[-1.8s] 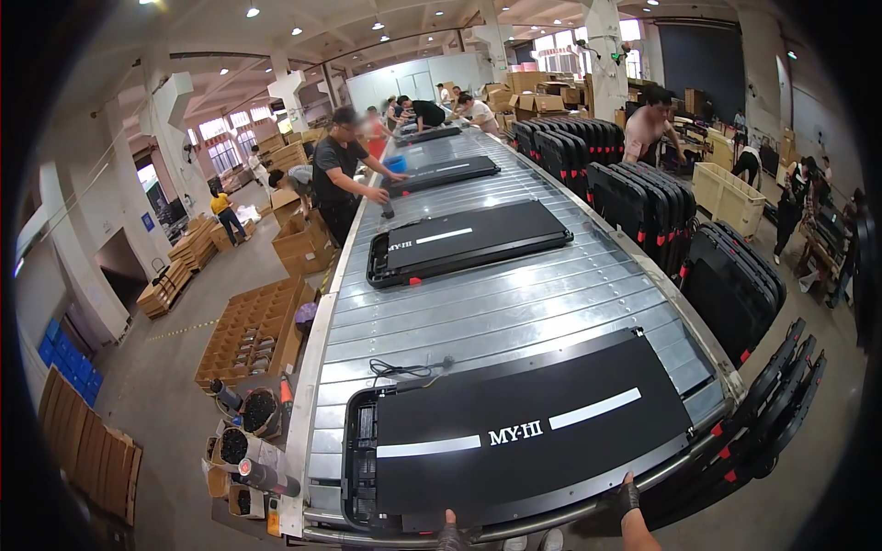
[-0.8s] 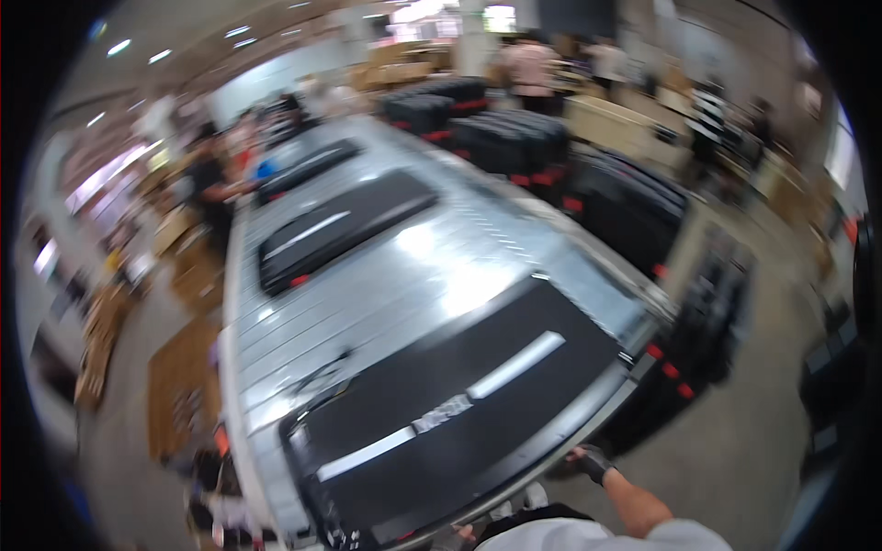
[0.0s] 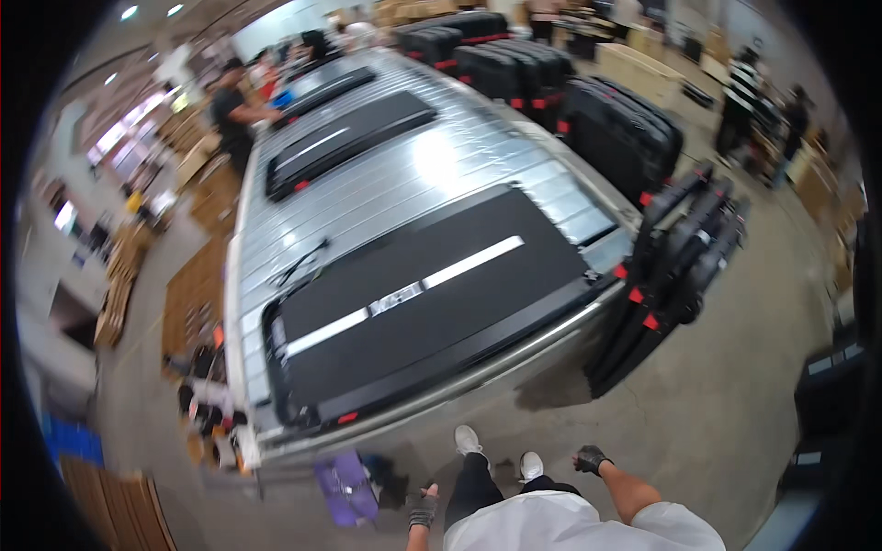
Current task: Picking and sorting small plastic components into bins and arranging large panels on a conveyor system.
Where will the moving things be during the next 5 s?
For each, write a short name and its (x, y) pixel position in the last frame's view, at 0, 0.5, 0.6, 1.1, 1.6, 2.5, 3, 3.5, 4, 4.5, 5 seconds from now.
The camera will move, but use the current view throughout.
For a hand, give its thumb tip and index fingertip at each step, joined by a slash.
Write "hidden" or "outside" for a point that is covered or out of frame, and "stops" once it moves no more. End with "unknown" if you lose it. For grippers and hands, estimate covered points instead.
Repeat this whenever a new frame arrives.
black MY-HI treadmill deck: (411, 302) (411, 302) (411, 302) (398, 311) (404, 303) (389, 271) stops
left hand: (436, 489)/(432, 495) (414, 539)/(416, 538) (411, 512)/(416, 511) (378, 397)/(390, 401) (374, 391)/(388, 393) (426, 456)/(431, 454) outside outside outside (252, 544)/(251, 540) (208, 489)/(206, 484)
right hand: (570, 469)/(572, 467) (518, 413)/(521, 416) (520, 379)/(517, 384) (536, 308)/(521, 314) (539, 298)/(520, 312) (422, 398)/(434, 404) (387, 516)/(400, 514) (520, 492)/(526, 489) (412, 526)/(415, 525) (337, 528)/(343, 524) (306, 537)/(313, 535)

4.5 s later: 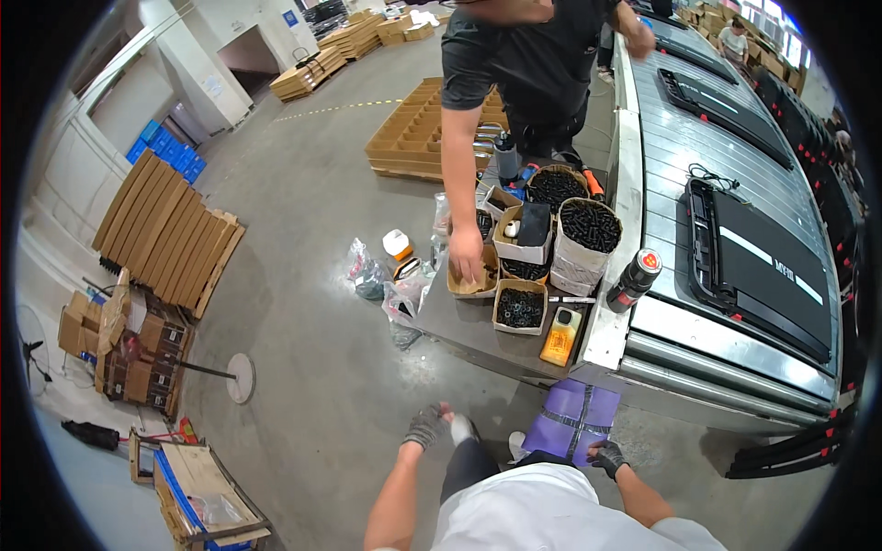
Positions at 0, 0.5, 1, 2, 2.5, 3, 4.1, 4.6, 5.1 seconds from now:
bunch of black bolts: hidden hidden hidden hidden (487, 235) (485, 235) (463, 332) (471, 337) (464, 335)
left hand: (449, 415)/(444, 407) (429, 304)/(429, 296) (448, 262)/(450, 255) (490, 252)/(487, 244) (491, 252)/(490, 245) (491, 250)/(488, 247) (464, 330)/(469, 337) (468, 340)/(472, 340) (462, 335)/(465, 333)
right hand: (589, 450)/(590, 448) (556, 447)/(560, 447) (506, 469)/(511, 471) (501, 460)/(501, 463) (515, 446)/(514, 451) (519, 434)/(518, 437) (472, 330)/(474, 329) (472, 340)/(478, 333) (470, 340)/(475, 325)

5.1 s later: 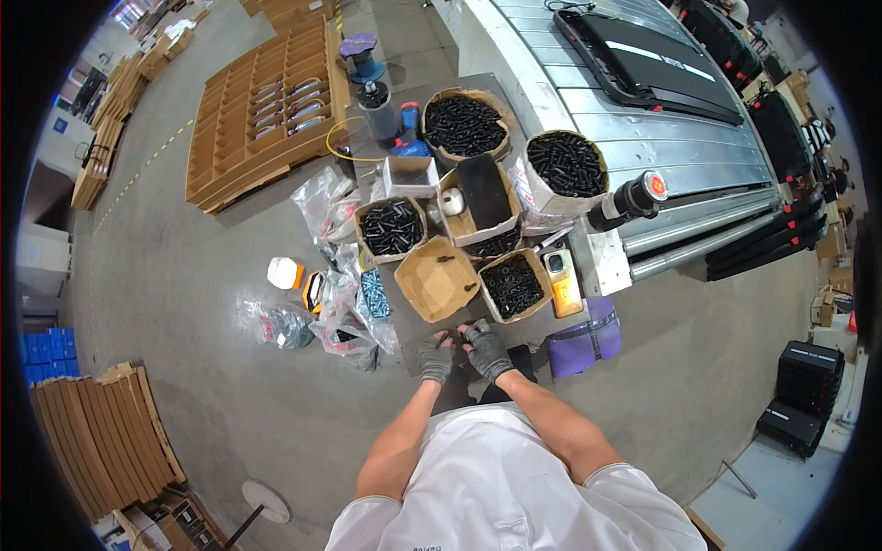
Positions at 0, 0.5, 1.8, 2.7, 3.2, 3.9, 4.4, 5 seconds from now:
bunch of black bolts: (449, 337) (440, 339) (438, 334) (468, 322) (485, 322) (495, 316) (479, 315) (489, 316)
bunch of small black washers: hidden (520, 296) (528, 292) (518, 311) (521, 316) (509, 316) (514, 315) (501, 321)
left hand: (448, 339)/(447, 333) (441, 341)/(440, 334) (444, 335)/(445, 326) (471, 322)/(475, 318) (488, 319)/(487, 317) (491, 318)/(497, 323) (480, 315)/(486, 309) (485, 314)/(492, 312)
right hand: (469, 344)/(462, 327) (522, 303)/(521, 290) (538, 283)/(531, 276) (529, 316)/(517, 302) (528, 315)/(519, 310) (511, 317)/(506, 311) (516, 318)/(515, 314) (500, 328)/(499, 321)

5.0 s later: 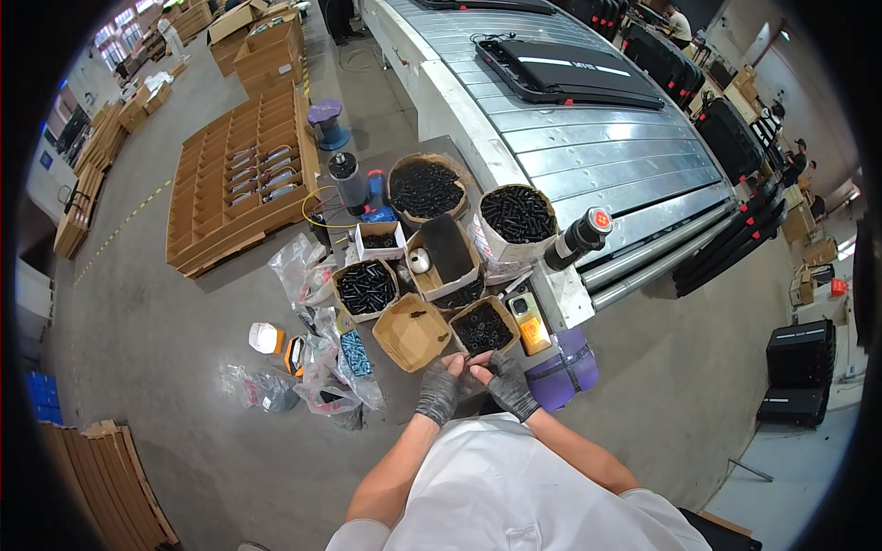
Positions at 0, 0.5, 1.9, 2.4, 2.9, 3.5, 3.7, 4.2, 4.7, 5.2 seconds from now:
bunch of black bolts: (464, 360) (457, 368) (473, 370) (467, 366) (460, 363) (471, 365) (472, 366) (475, 371) (464, 382) (446, 401)
left hand: (461, 358)/(467, 356) (455, 359)/(460, 366) (472, 365)/(477, 373) (461, 360)/(471, 361) (452, 356)/(459, 358) (464, 359)/(469, 360) (467, 362)/(470, 362) (472, 365)/(472, 364) (460, 377)/(466, 377) (441, 393)/(449, 395)
right hand: (475, 369)/(474, 362) (504, 362)/(490, 349) (497, 369)/(482, 363) (507, 357)/(491, 347) (504, 368)/(491, 360) (483, 371)/(481, 365) (482, 374)/(482, 368) (482, 384)/(482, 373) (477, 391)/(477, 383) (482, 345)/(478, 335)

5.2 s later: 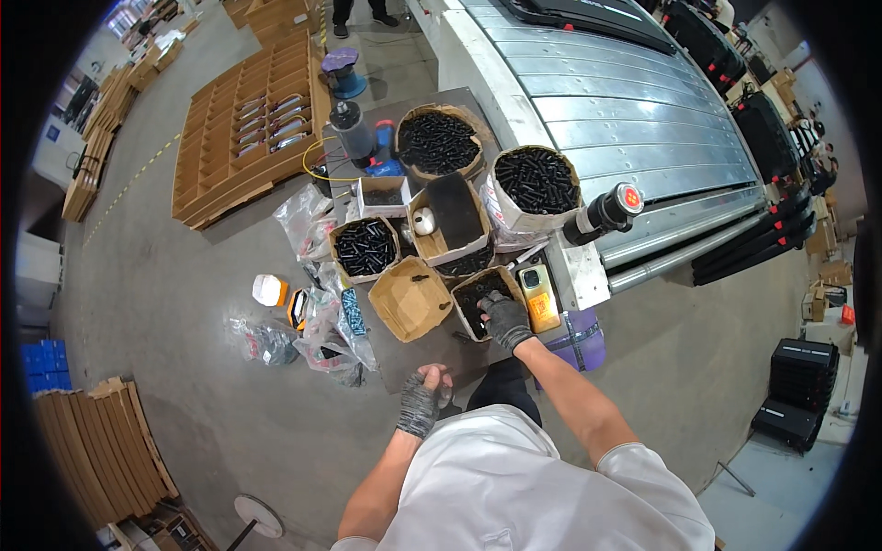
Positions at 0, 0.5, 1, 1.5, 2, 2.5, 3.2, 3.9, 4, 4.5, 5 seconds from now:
bunch of black bolts: (441, 375) (443, 363) (463, 352) (462, 354) (465, 348) (443, 313) (423, 283) stops
few black bolts: hidden hidden hidden hidden hidden hidden hidden (446, 338) (443, 341) (447, 358) (446, 363)
left hand: (435, 368)/(444, 370) (438, 356)/(448, 357) (451, 350)/(462, 352) (452, 348)/(465, 349) (448, 344)/(462, 334) (427, 354)/(427, 344) (424, 383)/(423, 377) (460, 349)/(453, 338) (456, 351)/(448, 341) (457, 362)/(453, 350) (452, 359)/(452, 359)
right hand: (485, 316)/(481, 305) (482, 317)/(485, 316) (478, 346)/(474, 342) (473, 355)/(468, 348) (482, 350)/(480, 342) (454, 322)/(449, 313) (430, 284)/(429, 276) (512, 320)/(511, 314) (507, 315)/(506, 308) (479, 310)/(483, 294) (494, 304)/(490, 303)

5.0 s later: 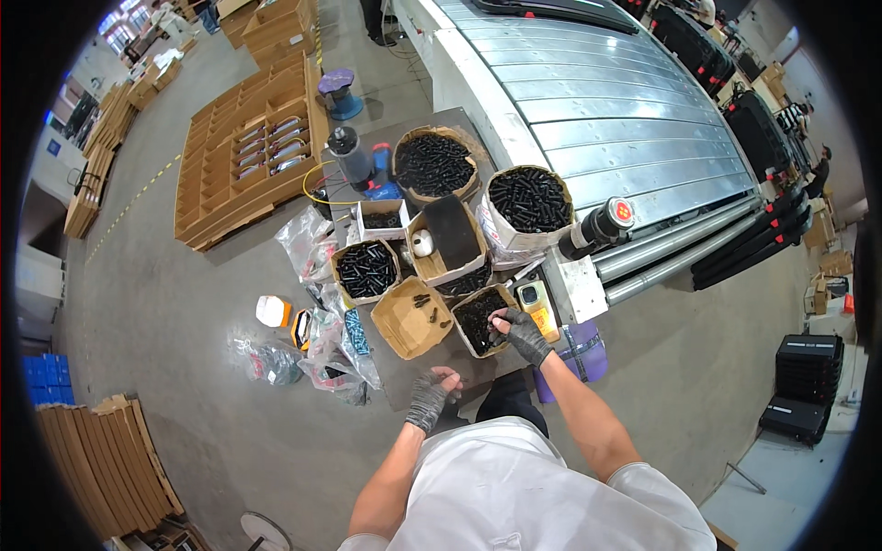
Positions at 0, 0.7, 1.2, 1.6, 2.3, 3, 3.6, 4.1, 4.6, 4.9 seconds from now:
few black bolts: (449, 379) (462, 369) (472, 355) (462, 356) (455, 359) (454, 359) (468, 362) stops
few small black washers: (493, 322) (505, 323) (502, 329) (495, 330) (499, 341) (494, 347) (483, 363) stops
left hand: (455, 375)/(455, 375) (461, 363)/(465, 361) (471, 351)/(474, 347) (460, 350)/(464, 346) (452, 352)/(454, 348) (453, 354)/(458, 353) (464, 359)/(464, 354) (463, 361)/(471, 357) (460, 359)/(468, 357) (467, 363)/(472, 353)
right hand: (495, 321)/(491, 320) (511, 314)/(509, 317) (510, 323)/(502, 322) (515, 319)/(497, 317) (512, 326)/(498, 327) (504, 347)/(493, 335) (485, 360)/(478, 358) stops

